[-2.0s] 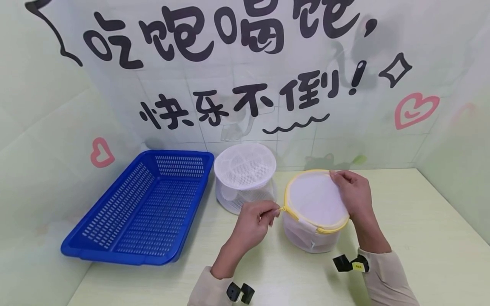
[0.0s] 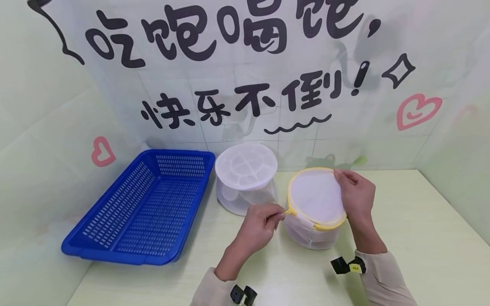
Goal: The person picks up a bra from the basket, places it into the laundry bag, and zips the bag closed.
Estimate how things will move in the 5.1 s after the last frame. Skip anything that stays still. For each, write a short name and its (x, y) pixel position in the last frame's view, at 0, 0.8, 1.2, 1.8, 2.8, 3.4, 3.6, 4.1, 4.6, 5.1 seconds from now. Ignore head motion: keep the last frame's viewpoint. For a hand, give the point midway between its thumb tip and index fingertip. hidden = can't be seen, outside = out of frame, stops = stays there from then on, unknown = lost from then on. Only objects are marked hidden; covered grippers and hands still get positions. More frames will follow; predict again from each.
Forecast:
white mesh laundry bag with yellow zipper rim: (316, 208) (317, 208) (317, 208) (319, 207) (320, 208) (319, 210) (318, 204) (324, 193) (320, 178) (315, 179)
left hand: (277, 217) (278, 218) (280, 217) (283, 219) (291, 230) (294, 232) (286, 221) (277, 213) (271, 210) (264, 215)
right hand: (329, 170) (330, 169) (331, 170) (334, 169) (335, 169) (332, 169) (336, 169) (351, 169) (338, 172) (325, 176)

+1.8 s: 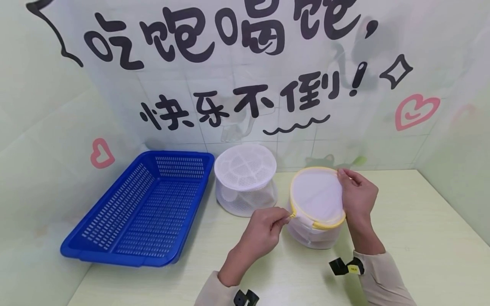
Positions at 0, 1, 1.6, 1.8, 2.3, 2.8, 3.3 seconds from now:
white mesh laundry bag with yellow zipper rim: (318, 207) (318, 208) (318, 210) (316, 204) (322, 193) (319, 178) (313, 179)
left hand: (282, 220) (290, 230) (293, 233) (285, 221) (276, 214) (270, 211) (263, 216)
right hand: (332, 170) (333, 169) (331, 169) (335, 170) (349, 170) (337, 172) (324, 176)

